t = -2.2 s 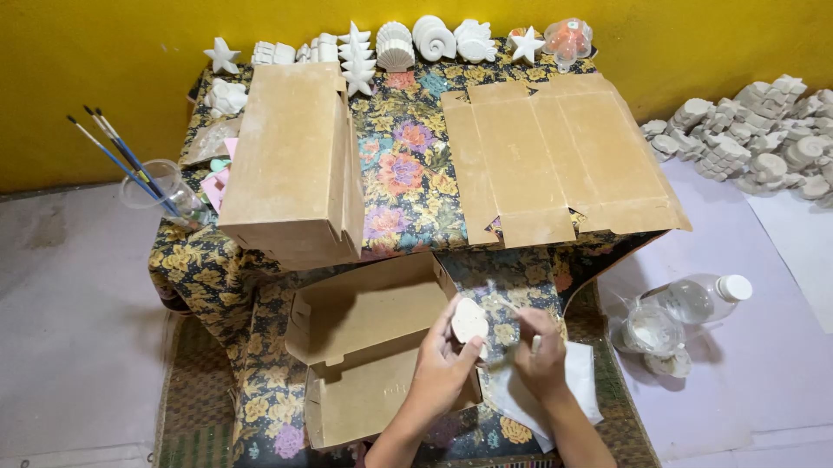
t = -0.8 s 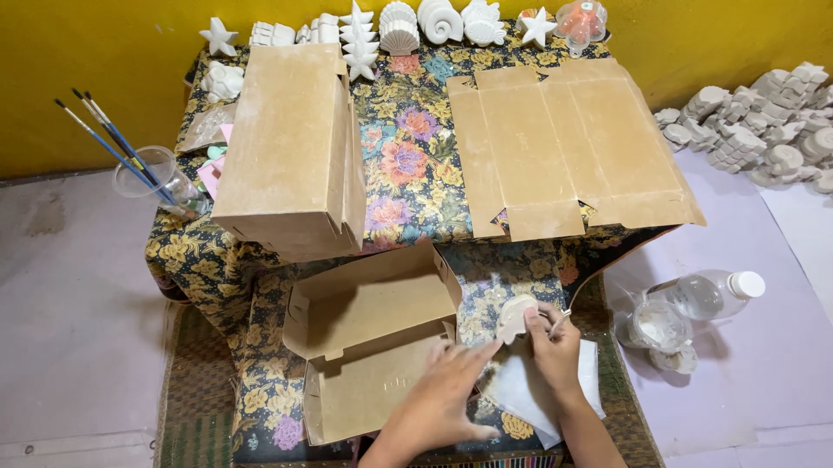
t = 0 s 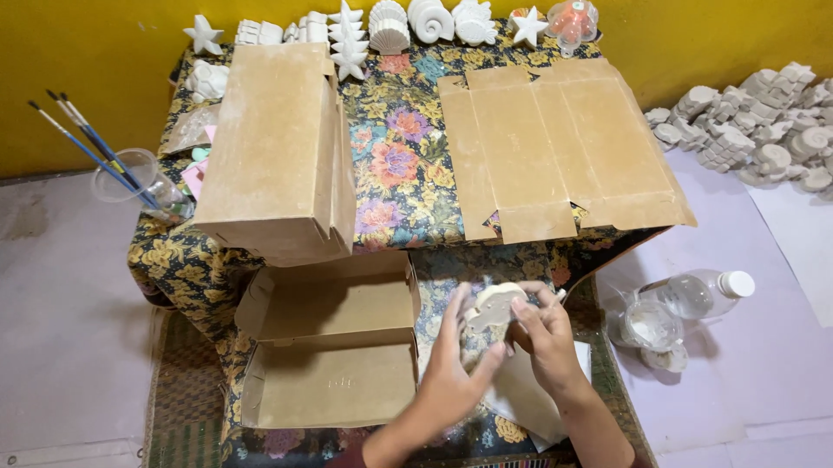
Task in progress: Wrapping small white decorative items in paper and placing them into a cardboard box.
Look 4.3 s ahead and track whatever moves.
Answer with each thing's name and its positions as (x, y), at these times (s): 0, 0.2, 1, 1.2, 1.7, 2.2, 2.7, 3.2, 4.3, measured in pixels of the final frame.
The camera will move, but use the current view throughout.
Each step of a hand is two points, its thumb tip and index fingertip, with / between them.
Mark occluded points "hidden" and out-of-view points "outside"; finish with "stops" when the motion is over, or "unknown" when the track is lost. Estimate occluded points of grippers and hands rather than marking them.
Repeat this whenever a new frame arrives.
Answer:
white plaster fish figurine: (493, 307) (493, 301) (453, 297) (451, 296) (460, 305) (464, 307) (461, 307) (451, 302) (465, 323)
small flat scraping stick: (554, 300) (526, 316) (473, 309) (470, 310) (482, 295) (480, 297) (470, 309) (462, 315) (490, 314)
left hand: (504, 345)/(464, 286) (492, 322)/(497, 306) (448, 315)/(453, 297) (450, 316)/(455, 298) (459, 325)/(457, 299) (464, 329)/(458, 299) (461, 327)/(456, 298) (452, 325)/(446, 296) (464, 333)/(466, 322)
right hand: (513, 306)/(509, 296) (500, 306)/(499, 289) (480, 322)/(478, 313) (483, 322)/(483, 324) (493, 313)/(493, 312) (490, 312)/(490, 317) (485, 322)/(482, 331) (480, 326)/(479, 340) (466, 360)/(475, 302)

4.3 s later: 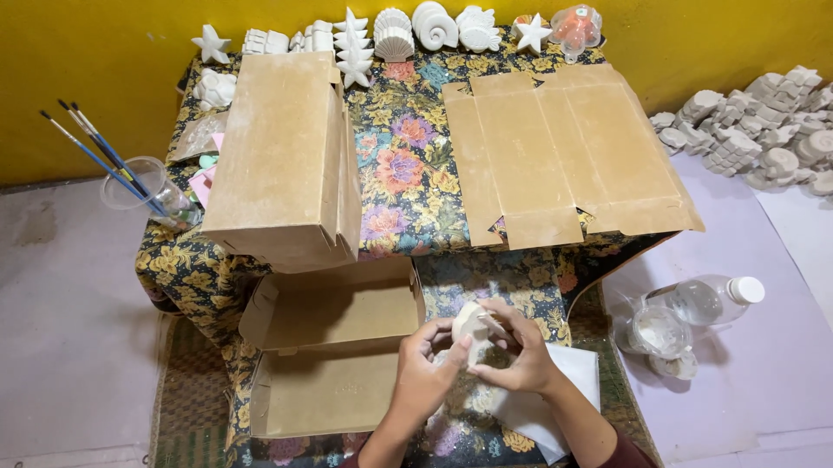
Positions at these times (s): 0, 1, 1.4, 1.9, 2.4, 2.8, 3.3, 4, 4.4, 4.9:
white plaster fish figurine: (471, 329) (450, 311) (448, 311) (458, 311) stops
small flat scraping stick: (496, 320) (474, 304) (457, 326) (472, 310) (470, 317) (482, 298) (477, 305) (477, 307) (463, 332) (477, 326)
left hand: (471, 340)/(472, 328) (448, 323)/(439, 299) (445, 326)/(431, 307) (444, 324)/(445, 293) stops
right hand: (473, 367)/(481, 308) (485, 326)/(485, 314) (477, 341)/(467, 340) (482, 332)/(485, 326) (483, 332)/(476, 333) (491, 321)/(491, 318) (489, 324)/(486, 322) (490, 324)/(488, 325) (471, 342)/(474, 343) (484, 333)/(478, 341)

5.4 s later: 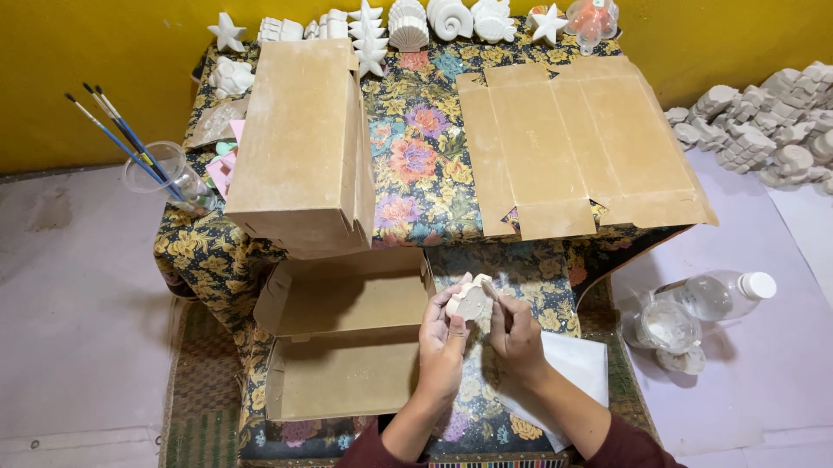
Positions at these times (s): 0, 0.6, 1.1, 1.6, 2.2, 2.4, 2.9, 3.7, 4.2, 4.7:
white plaster fish figurine: (470, 300) (479, 304) (462, 304) (453, 310) (459, 305) (463, 307) (470, 311) (472, 313) (466, 309) (457, 305)
small flat scraping stick: (491, 291) (517, 292) (507, 325) (480, 323) (475, 326) (475, 328) (484, 311) (485, 303) (479, 318) (475, 319)
left hand: (460, 312)/(461, 287) (458, 313)/(471, 288) (457, 309)/(470, 310) (442, 310)/(461, 303) (456, 310)/(458, 330) (453, 309)/(459, 334) (456, 311)/(473, 327) (463, 310)/(469, 296) (448, 309)/(453, 294) (446, 307)/(458, 289)
right hand: (494, 312)/(500, 303) (490, 308)/(492, 287) (490, 331)/(479, 319) (491, 330)/(487, 330) (488, 330)/(483, 333) (487, 331)/(483, 326) (497, 323)/(495, 330) (495, 317)/(497, 324) (490, 326)/(487, 339) (485, 326)/(485, 325)

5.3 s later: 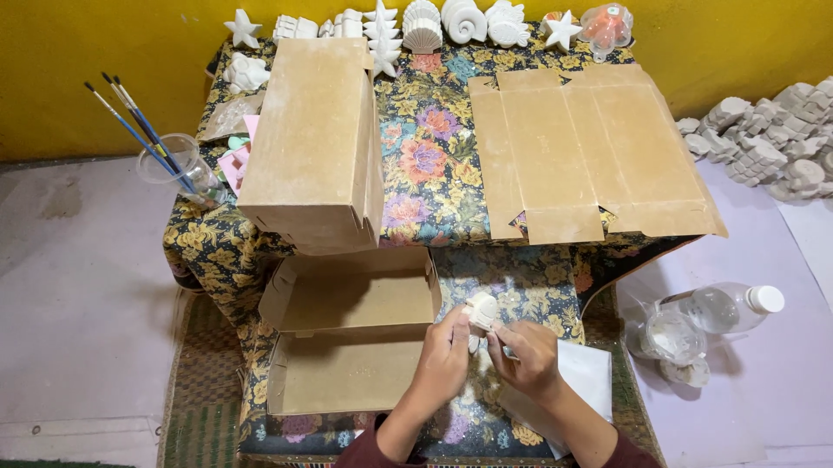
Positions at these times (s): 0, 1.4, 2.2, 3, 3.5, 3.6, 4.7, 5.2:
white plaster fish figurine: (479, 316) (461, 318) (471, 326) (467, 316) (459, 307) (460, 308) (468, 308) (472, 306)
small flat scraping stick: (491, 328) (492, 315) (507, 281) (485, 299) (485, 320) (486, 318) (491, 313) (477, 329)
left hand: (469, 315)/(485, 323) (443, 307)/(469, 306) (460, 311)/(482, 311) (459, 310)/(470, 299) (465, 313)/(456, 293) (466, 315)/(454, 293) (468, 317)/(469, 287) (460, 319)/(460, 286)
right hand: (490, 334)/(494, 332) (506, 326)/(502, 319) (508, 297)/(503, 285) (481, 317)/(490, 296) (495, 326)/(496, 321) (492, 325)/(495, 321) (497, 325)/(496, 326) (475, 343)/(481, 339)

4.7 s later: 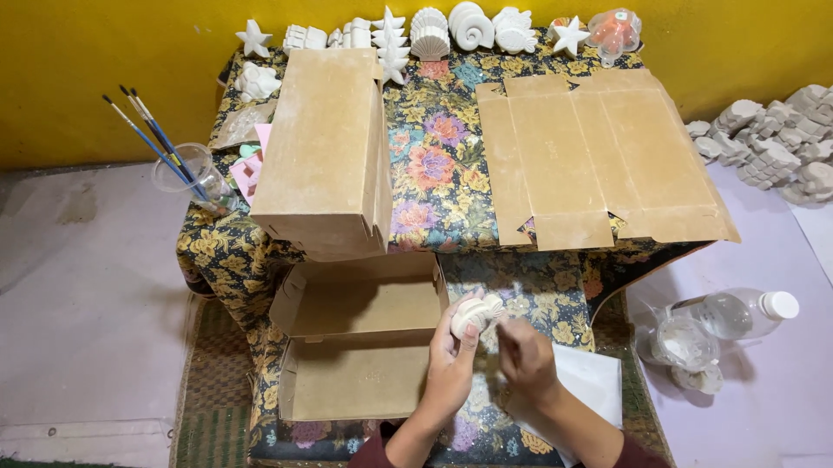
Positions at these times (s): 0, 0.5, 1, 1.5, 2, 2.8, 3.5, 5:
white plaster fish figurine: (475, 315) (479, 313) (476, 313) (482, 312) (481, 314) (481, 316) (480, 324) (491, 325)
small flat scraping stick: (498, 320) (484, 335) (494, 311) (487, 330) (480, 340) (506, 303) (499, 311) (514, 315)
left hand: (475, 324)/(476, 294) (467, 327)/(467, 293) (461, 328)/(468, 296) (473, 334)/(480, 294) (473, 353)/(482, 298) (478, 327)/(480, 297) (471, 355)/(487, 306) (482, 333)/(486, 315)
right hand: (504, 332)/(504, 333) (482, 350)/(488, 346) (501, 326)/(503, 320) (493, 341)/(494, 334) (488, 348)/(489, 340) (517, 321)/(516, 311) (506, 327)/(507, 311) (522, 330)/(517, 322)

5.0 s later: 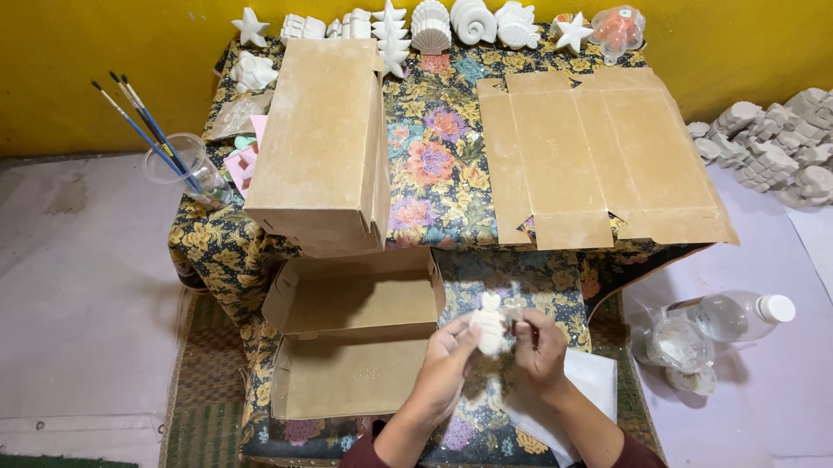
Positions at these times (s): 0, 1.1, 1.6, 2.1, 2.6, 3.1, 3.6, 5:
white plaster fish figurine: (489, 324) (473, 320) (477, 321) (471, 316) (472, 314) (471, 314) (480, 322) (485, 329)
small flat scraping stick: (513, 313) (487, 334) (487, 334) (490, 333) (491, 331) (493, 330) (496, 331) (495, 320)
left hand: (480, 331)/(485, 313) (449, 315)/(455, 311) (455, 320)/(460, 311) (454, 313)/(464, 302) (457, 320)/(455, 308) (453, 319)/(465, 304) (471, 322)/(478, 307) (465, 321)/(482, 314)
right hand: (520, 329)/(516, 321) (493, 339)/(496, 333) (493, 342)/(495, 335) (496, 340)/(499, 336) (499, 340)/(502, 330) (499, 339)/(505, 331) (502, 338)/(508, 335) (503, 328)/(506, 329)

